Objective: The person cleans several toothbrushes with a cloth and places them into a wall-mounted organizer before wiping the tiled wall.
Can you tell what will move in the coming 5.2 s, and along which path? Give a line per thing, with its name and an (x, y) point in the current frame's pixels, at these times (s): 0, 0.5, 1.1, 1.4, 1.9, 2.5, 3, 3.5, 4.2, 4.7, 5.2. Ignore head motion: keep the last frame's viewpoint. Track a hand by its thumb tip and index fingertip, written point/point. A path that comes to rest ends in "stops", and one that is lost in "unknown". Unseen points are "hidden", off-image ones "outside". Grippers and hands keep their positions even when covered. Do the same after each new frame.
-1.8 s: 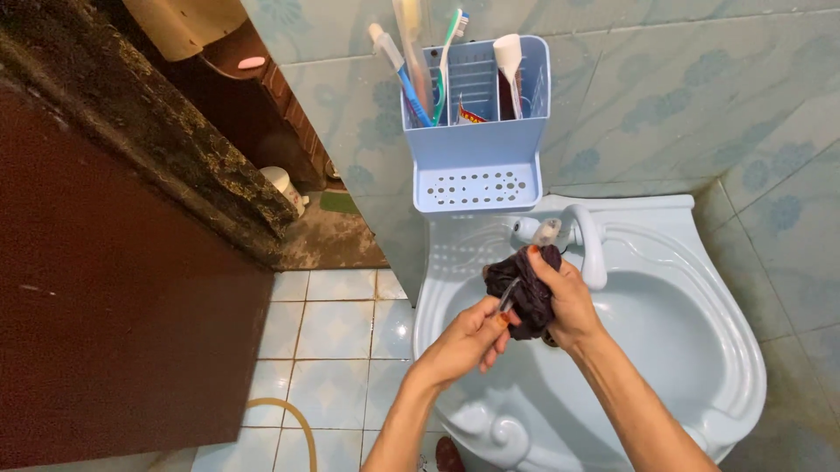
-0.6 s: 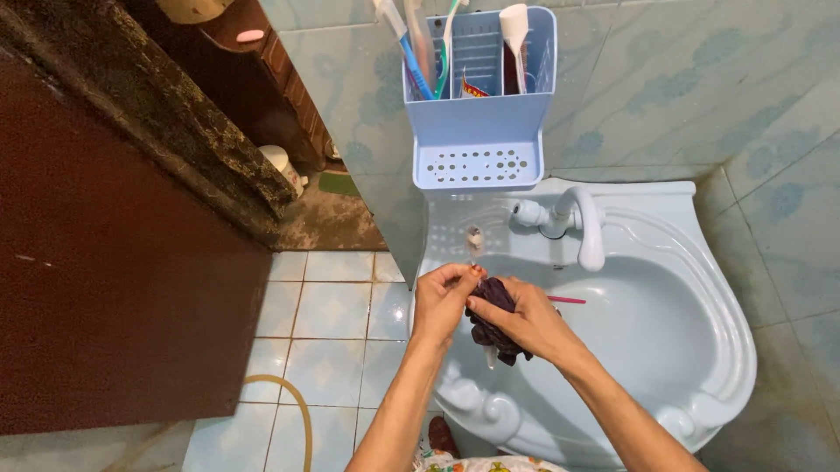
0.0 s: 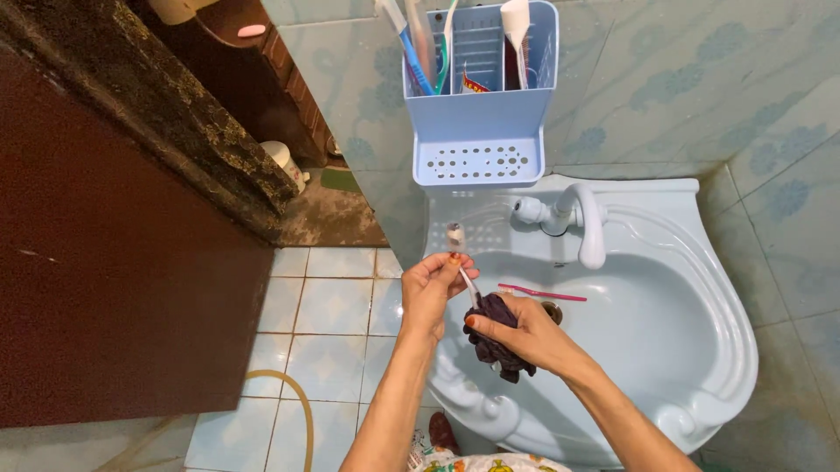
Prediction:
dark purple cloth: (496, 336) (509, 347) (488, 319) (493, 323) (499, 343) (507, 344) (504, 280) (514, 262) (511, 278) (507, 284) (508, 296)
clear gray toothbrush with head cap: (472, 292) (463, 287) (472, 294) (469, 291) (454, 270) (430, 250) (479, 282) (506, 272) (502, 273) (506, 271) (506, 266)
left hand: (455, 258)/(463, 259) (442, 251)/(452, 254) (459, 259)/(464, 256) (452, 260)/(457, 254) (440, 249)/(446, 243) (434, 254)/(430, 237) (480, 286)/(477, 267) (513, 317)/(496, 300) (506, 318)/(495, 305) (501, 312)/(494, 300) (499, 309)/(488, 296)
right hand: (474, 322)/(478, 330) (482, 337)/(486, 344) (466, 300)/(470, 301) (470, 306)/(472, 317) (473, 328)/(479, 333) (480, 327)/(492, 331) (508, 256)/(503, 243) (517, 230)/(508, 234) (507, 247)/(500, 247) (505, 254)/(496, 261) (500, 272)/(490, 280)

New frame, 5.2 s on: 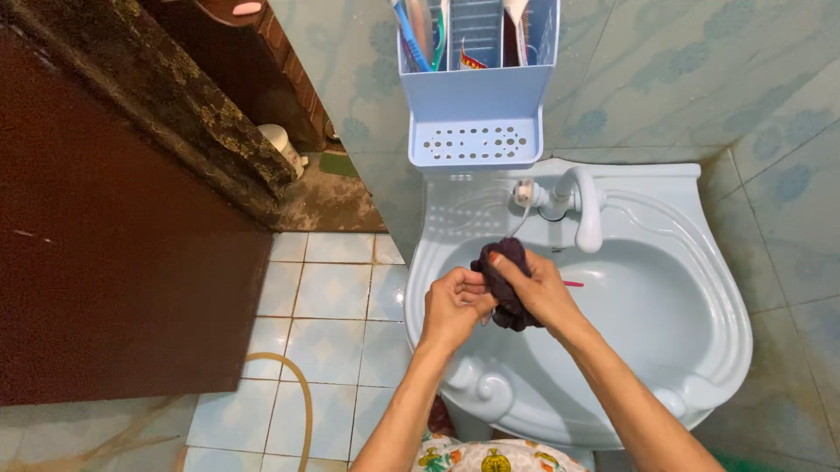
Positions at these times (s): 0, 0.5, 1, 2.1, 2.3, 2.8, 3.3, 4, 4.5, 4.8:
dark purple cloth: (507, 283) (512, 282) (500, 307) (507, 328) (501, 319) (504, 335) (483, 302) (504, 332) (510, 334) (501, 294)
clear gray toothbrush with head cap: (505, 254) (499, 248) (487, 274) (469, 265) (469, 265) (420, 247) (435, 255) (443, 258) (441, 261) (447, 262)
left hand: (497, 296)/(487, 283) (495, 284)/(488, 279) (481, 256)/(493, 252) (471, 266)/(477, 255) (476, 269)/(474, 258) (422, 239)/(419, 232) (447, 247)/(434, 246) (446, 252)/(443, 237) (444, 254)/(441, 238) (453, 258)/(452, 243)
right hand: (499, 259)/(490, 267) (499, 257)/(491, 269) (489, 287)/(482, 298) (492, 310)/(481, 322) (481, 306)/(476, 314) (478, 317)/(483, 324) (465, 307)/(476, 286) (483, 298)/(493, 327) (479, 318)/(501, 320) (491, 278)/(512, 265)

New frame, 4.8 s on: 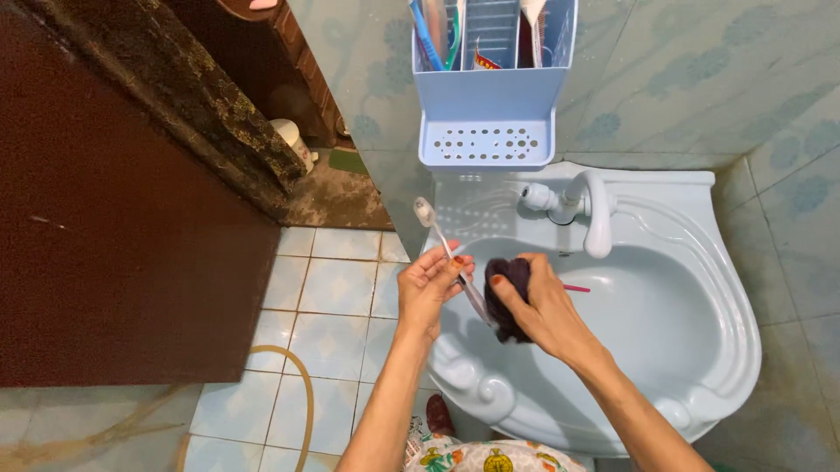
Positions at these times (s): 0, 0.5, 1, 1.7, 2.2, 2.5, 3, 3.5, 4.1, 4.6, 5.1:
dark purple cloth: (507, 298) (507, 324) (501, 301) (514, 209) (501, 70) (492, 50) (475, 86) (494, 137) (508, 292) (545, 332) (564, 313)
clear gray toothbrush with head cap: (454, 264) (456, 266) (463, 271) (454, 158) (455, 18) outside (430, 48) (442, 19) stops
left hand: (460, 259)/(458, 243) (464, 267)/(460, 250) (473, 275)/(466, 257) (461, 163)/(451, 150) (453, 16)/outside outside (434, 38)/(421, 22) (460, 129)/(460, 121) (469, 262)/(477, 266) (511, 298)/(518, 301) (525, 299)/(523, 302)
right hand: (497, 281)/(519, 269) (489, 315)/(502, 298) (486, 280)/(499, 279) (479, 186)/(482, 147) (464, 33)/(470, 4) (456, 5)/outside (445, 44)/(455, 37) (470, 88)/(473, 80) (516, 268)/(505, 249) (537, 311)/(544, 309) (549, 294)/(555, 295)

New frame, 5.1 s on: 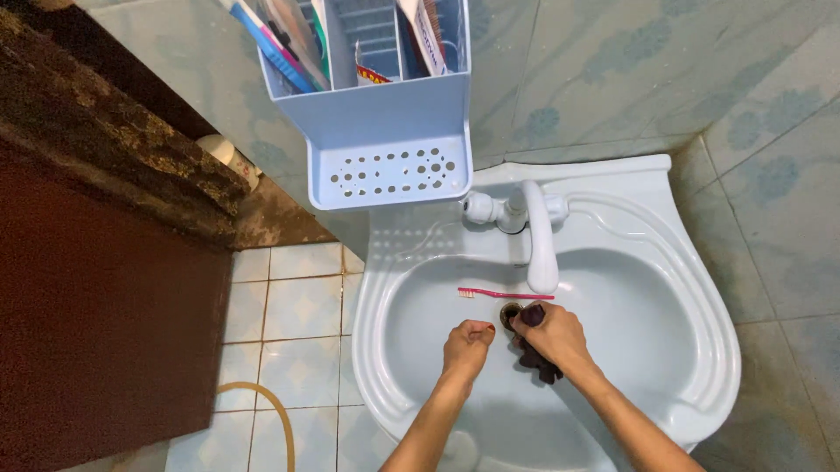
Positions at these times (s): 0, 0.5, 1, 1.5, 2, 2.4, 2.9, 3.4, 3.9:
dark purple cloth: (535, 344) (524, 305) (526, 341) (501, 360) (446, 364) (445, 381) (476, 343) (458, 374) (441, 403)
pink toothbrush: (507, 294) (496, 288) (483, 316) (424, 395) outside (398, 471) (421, 422) (411, 428) outside
left hand: (490, 329)/(490, 329) (485, 326)/(484, 327) (482, 319)/(475, 315) (429, 349)/(436, 340) (428, 384)/(433, 379) (424, 372)/(429, 361) (448, 385)/(454, 376) (443, 384)/(437, 378) (410, 343)/(421, 341)
right hand: (517, 322)/(524, 321) (516, 301)/(518, 294) (495, 327)/(507, 330) (496, 353)/(503, 314) (446, 331)/(442, 325) (436, 359)/(433, 340) (464, 312)/(463, 288) (444, 335)/(436, 336) (413, 381)/(422, 379)

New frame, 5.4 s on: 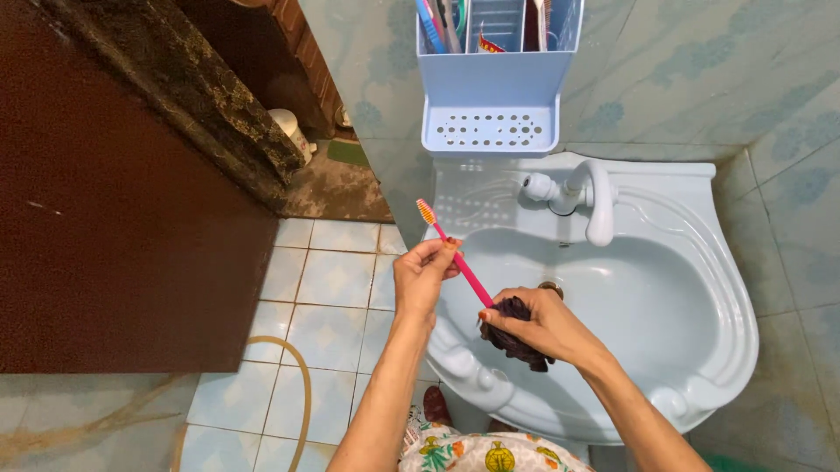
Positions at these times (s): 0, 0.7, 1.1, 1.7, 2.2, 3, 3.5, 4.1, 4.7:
dark purple cloth: (513, 333) (502, 289) (518, 287) (516, 284) (520, 301) (515, 325) (513, 316) (517, 315) (515, 286)
pink toothbrush: (461, 264) (485, 289) (506, 294) (512, 292) (523, 311) (487, 291) (474, 272) (468, 253) (442, 203)
left hand: (451, 244)/(457, 243) (475, 266)/(479, 261) (493, 263)/(494, 261) (484, 263)/(477, 253) (499, 274)/(498, 261) (463, 247)/(472, 245) (469, 255)/(472, 254) (477, 259)/(477, 249) (447, 210)/(448, 204)
right hand: (485, 314)/(491, 327) (490, 292)/(486, 256) (501, 259)/(497, 271) (501, 262)/(495, 261) (522, 248)/(502, 266) (502, 304)/(497, 296) (490, 314)/(493, 305) (493, 300)/(503, 297) (489, 249)/(501, 272)

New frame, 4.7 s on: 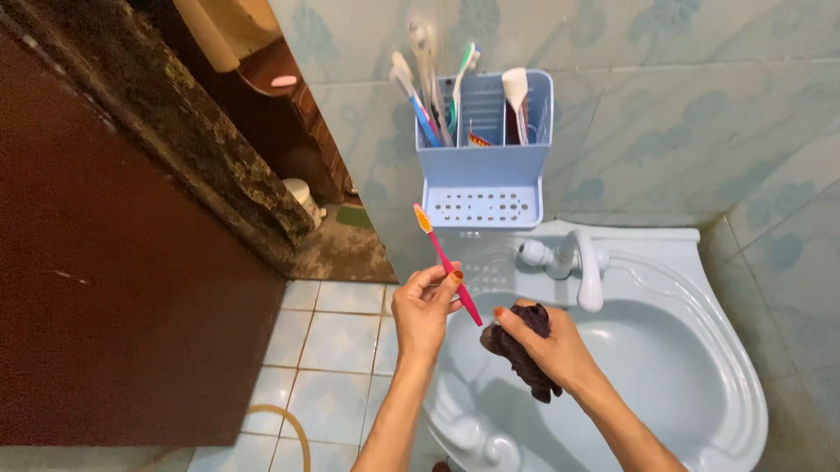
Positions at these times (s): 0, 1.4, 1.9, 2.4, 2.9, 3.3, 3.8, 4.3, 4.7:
dark purple cloth: (524, 349) (472, 173) (493, 193) (506, 280) (499, 314) (514, 308) (579, 223) (607, 5) outside
pink toothbrush: (450, 266) (438, 85) (447, 105) stops
left hand: (455, 275)/(456, 268) (437, 96)/(433, 85) (443, 135)/(436, 140) (438, 237)/(439, 238) (491, 323)/(491, 302) (456, 287)/(460, 290) (508, 241)/(516, 221) (530, 16)/outside outside
right hand: (497, 313)/(509, 334) (449, 155)/(445, 102) (476, 157)/(482, 153) (545, 239)/(515, 251) (541, 290)/(528, 271) (578, 282)/(560, 266) (642, 203)/(641, 185) outside outside

